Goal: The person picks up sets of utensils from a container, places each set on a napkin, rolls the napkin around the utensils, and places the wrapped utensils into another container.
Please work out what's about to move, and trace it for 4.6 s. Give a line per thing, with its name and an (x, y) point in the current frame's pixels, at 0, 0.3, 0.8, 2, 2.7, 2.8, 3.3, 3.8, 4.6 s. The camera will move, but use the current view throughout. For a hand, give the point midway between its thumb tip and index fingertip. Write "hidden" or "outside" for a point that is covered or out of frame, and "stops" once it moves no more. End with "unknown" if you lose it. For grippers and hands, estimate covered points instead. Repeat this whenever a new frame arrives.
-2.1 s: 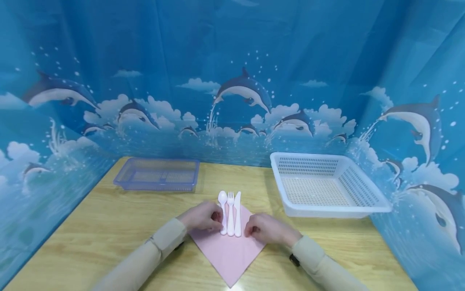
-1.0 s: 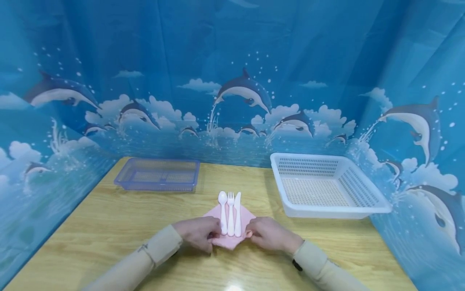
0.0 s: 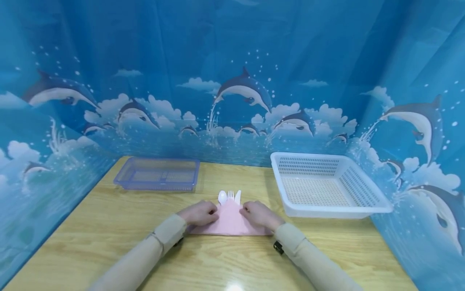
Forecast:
left hand: (214, 219) (214, 218) (215, 217) (236, 226) (237, 225) (237, 225) (238, 225) (237, 225) (233, 218)
right hand: (242, 215) (241, 214) (227, 216) (237, 212) (250, 218) (253, 221) (250, 227) (248, 225) (236, 218)

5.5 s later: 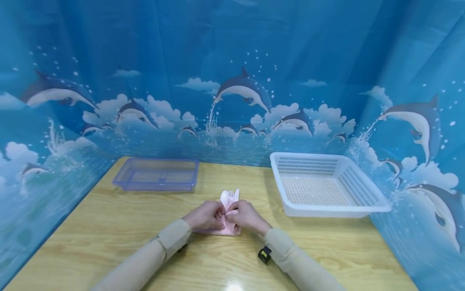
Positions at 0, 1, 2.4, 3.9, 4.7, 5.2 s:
pink napkin: (229, 221) (225, 221) (222, 223) stops
left hand: (223, 222) (223, 224) (212, 230) (213, 225) (209, 222) (209, 224)
right hand: (226, 218) (225, 216) (216, 220) (217, 226) stops

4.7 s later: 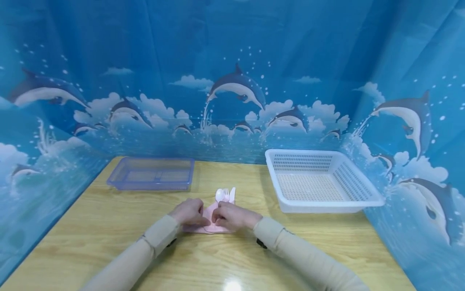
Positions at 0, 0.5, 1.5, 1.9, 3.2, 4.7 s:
pink napkin: (215, 220) (216, 219) (223, 220) (224, 219) (227, 217) (225, 198)
white plastic spoon, fork and knife set: (225, 207) (225, 207) (225, 207) (225, 207) (227, 207) (223, 185)
left hand: (204, 221) (205, 222) (216, 223) (220, 221) (223, 227) (224, 198)
right hand: (214, 223) (214, 224) (215, 223) (220, 219) (232, 224) (236, 206)

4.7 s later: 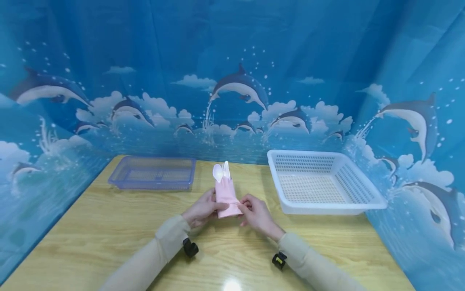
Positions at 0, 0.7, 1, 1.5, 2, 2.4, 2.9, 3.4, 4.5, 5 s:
right hand: (237, 207) (233, 213) (233, 213) (234, 213) (237, 215) (233, 213) (233, 214) (234, 211) (231, 211) (228, 207)

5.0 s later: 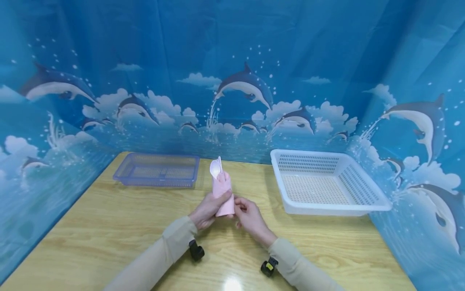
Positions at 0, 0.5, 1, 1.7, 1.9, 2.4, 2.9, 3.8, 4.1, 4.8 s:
pink napkin: (223, 195) (226, 193) (231, 198) (232, 195) (232, 195) (236, 193) (236, 193) (239, 193) (252, 188) (282, 172)
white plastic spoon, fork and knife set: (220, 182) (223, 180) (231, 183) (230, 180) (231, 181) (236, 179) (236, 178) (240, 177) (252, 172) (283, 158)
left hand: (231, 194) (234, 191) (238, 191) (238, 191) (238, 191) (239, 201) (239, 201) (239, 200) (236, 194) (227, 193)
right hand: (231, 206) (235, 203) (230, 208) (232, 205) (232, 206) (237, 203) (239, 203) (240, 201) (252, 196) (282, 181)

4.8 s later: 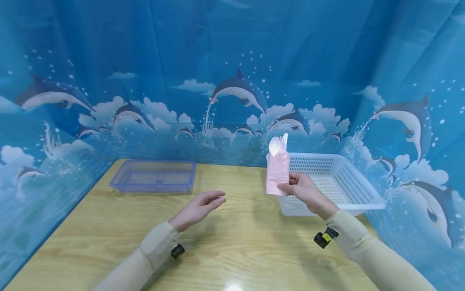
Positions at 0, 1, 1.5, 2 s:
pink napkin: (278, 174) (293, 183) (287, 188) hidden
white plastic spoon, fork and knife set: (278, 160) (290, 175) (284, 181) hidden
left hand: (224, 196) (214, 203) (213, 206) unknown
right hand: (278, 182) (297, 191) (293, 201) unknown

